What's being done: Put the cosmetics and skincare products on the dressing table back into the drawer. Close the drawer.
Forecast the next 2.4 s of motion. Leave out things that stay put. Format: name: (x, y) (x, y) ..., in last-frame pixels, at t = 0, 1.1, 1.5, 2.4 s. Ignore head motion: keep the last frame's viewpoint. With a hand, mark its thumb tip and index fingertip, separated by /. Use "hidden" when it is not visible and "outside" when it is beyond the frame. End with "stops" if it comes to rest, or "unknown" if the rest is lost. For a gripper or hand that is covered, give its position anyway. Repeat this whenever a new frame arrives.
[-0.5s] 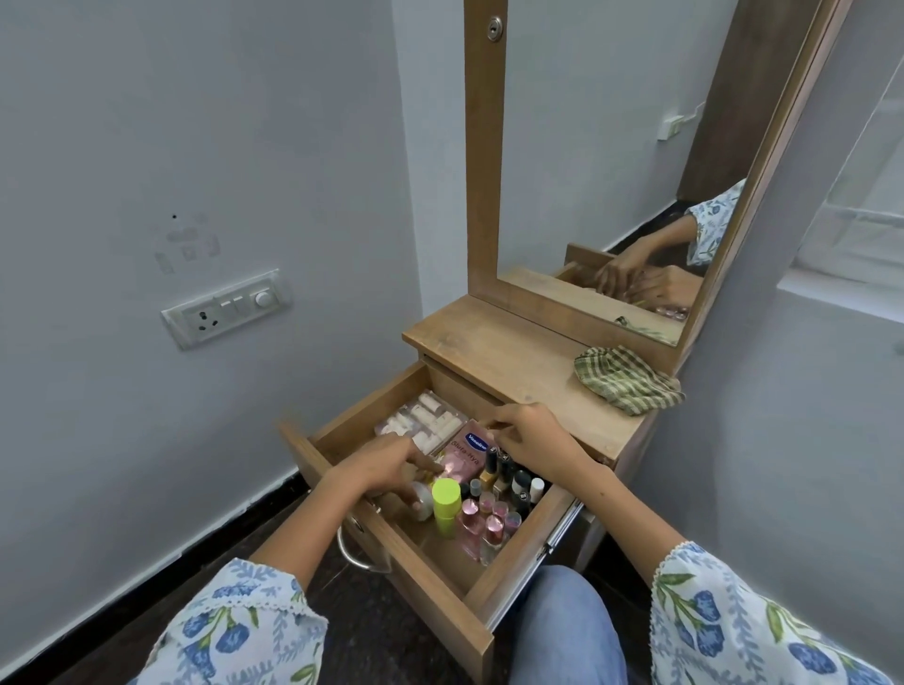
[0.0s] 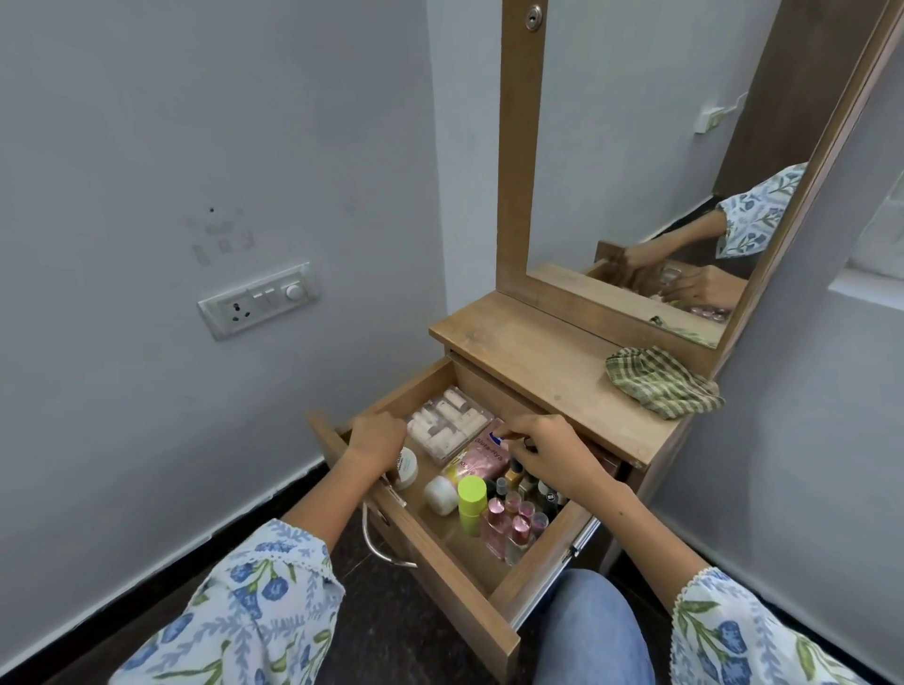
wooden drawer with metal handle: (455, 501) (448, 518) (459, 499) (519, 427)
left hand: (390, 461)/(387, 446) (324, 562)/(345, 486) (363, 537)/(367, 469) (460, 441)/(488, 393)
right hand: (511, 440)/(493, 433) (301, 638)/(353, 543) (342, 603)/(403, 523) (487, 473)/(522, 418)

